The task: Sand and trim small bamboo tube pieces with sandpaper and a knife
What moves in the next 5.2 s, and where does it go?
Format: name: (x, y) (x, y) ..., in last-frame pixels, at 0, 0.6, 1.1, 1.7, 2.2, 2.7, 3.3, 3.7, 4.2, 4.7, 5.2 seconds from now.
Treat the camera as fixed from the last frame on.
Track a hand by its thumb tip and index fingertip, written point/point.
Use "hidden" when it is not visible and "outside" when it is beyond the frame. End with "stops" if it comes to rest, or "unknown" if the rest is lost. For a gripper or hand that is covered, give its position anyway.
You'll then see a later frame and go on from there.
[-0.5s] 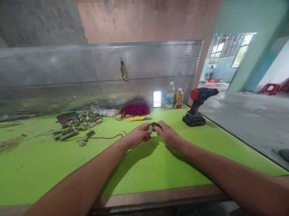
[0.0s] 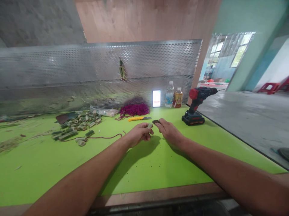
short pale green bamboo tube: (150, 127) (150, 128) (149, 123) (149, 123) (145, 121) (149, 128) (149, 124) (148, 126) (149, 125) (148, 127) (150, 129)
left hand: (154, 129)/(152, 130) (153, 126)/(153, 128) (153, 125)/(153, 126) (152, 125)/(153, 125) (149, 122)/(151, 121) (152, 125)/(154, 124) (152, 123)/(154, 120) (153, 127)/(154, 123) (155, 130)/(154, 124) (154, 131)/(152, 123) (156, 134)/(155, 123)

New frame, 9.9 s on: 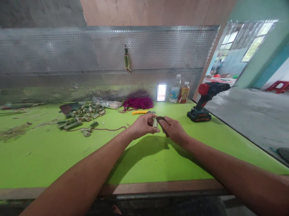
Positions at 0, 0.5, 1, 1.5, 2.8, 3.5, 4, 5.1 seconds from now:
left hand: (161, 131)/(158, 120) (161, 132)/(160, 119) (160, 128)/(159, 116) (162, 133)/(162, 121) (159, 128)/(158, 117) (159, 127)/(157, 116) (158, 130)/(158, 121) (156, 127)/(157, 115)
right hand: (159, 121)/(162, 128) (164, 116)/(164, 123) (160, 120)/(163, 127) (162, 118)/(165, 126) (160, 119)/(164, 126) (159, 121)/(163, 127) stops

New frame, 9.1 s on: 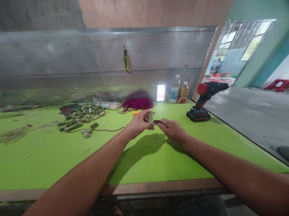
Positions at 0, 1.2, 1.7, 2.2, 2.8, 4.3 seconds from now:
dark folded sandpaper: (158, 122) (163, 120) (162, 118) (161, 118) (156, 124) (157, 123)
short pale green bamboo tube: (151, 117) hidden (142, 82) (150, 123) (151, 125) (153, 127)

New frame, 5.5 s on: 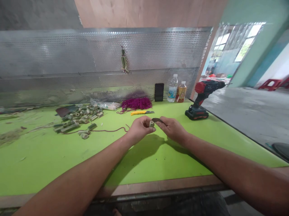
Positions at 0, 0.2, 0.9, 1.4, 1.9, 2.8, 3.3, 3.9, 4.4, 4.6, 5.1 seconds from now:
dark folded sandpaper: (157, 120) (158, 121) (157, 122) (161, 117) (160, 119) (160, 119) (164, 113) (164, 113) (163, 114) (163, 114) (159, 117)
short pale green bamboo tube: (152, 124) (151, 124) (151, 124) (152, 125) (151, 122) (153, 122) (142, 124) (143, 126) (143, 126) (143, 126) hidden
short dark green bamboo tube: (92, 127) (92, 127) (92, 127) (92, 127) (92, 127) (92, 127) (92, 127) (96, 125) (100, 124) (127, 111) (156, 122)
left hand: (157, 129)/(152, 126) (156, 128)/(151, 125) (157, 129)/(151, 125) (158, 129)/(152, 126) (157, 126)/(151, 123) (157, 126)/(158, 122) (143, 126)/(145, 124) (98, 123)/(97, 120) (103, 125)/(103, 121) (126, 115)/(127, 111) (160, 130)/(159, 119)
right hand: (157, 123)/(161, 128) (157, 123)/(161, 128) (157, 123)/(162, 128) (159, 120)/(163, 125) (158, 121)/(164, 126) (159, 121)/(164, 126) (163, 115)/(168, 122) (163, 115)/(168, 121) (162, 117)/(166, 122) (161, 117)/(166, 122) (159, 118)/(161, 124)

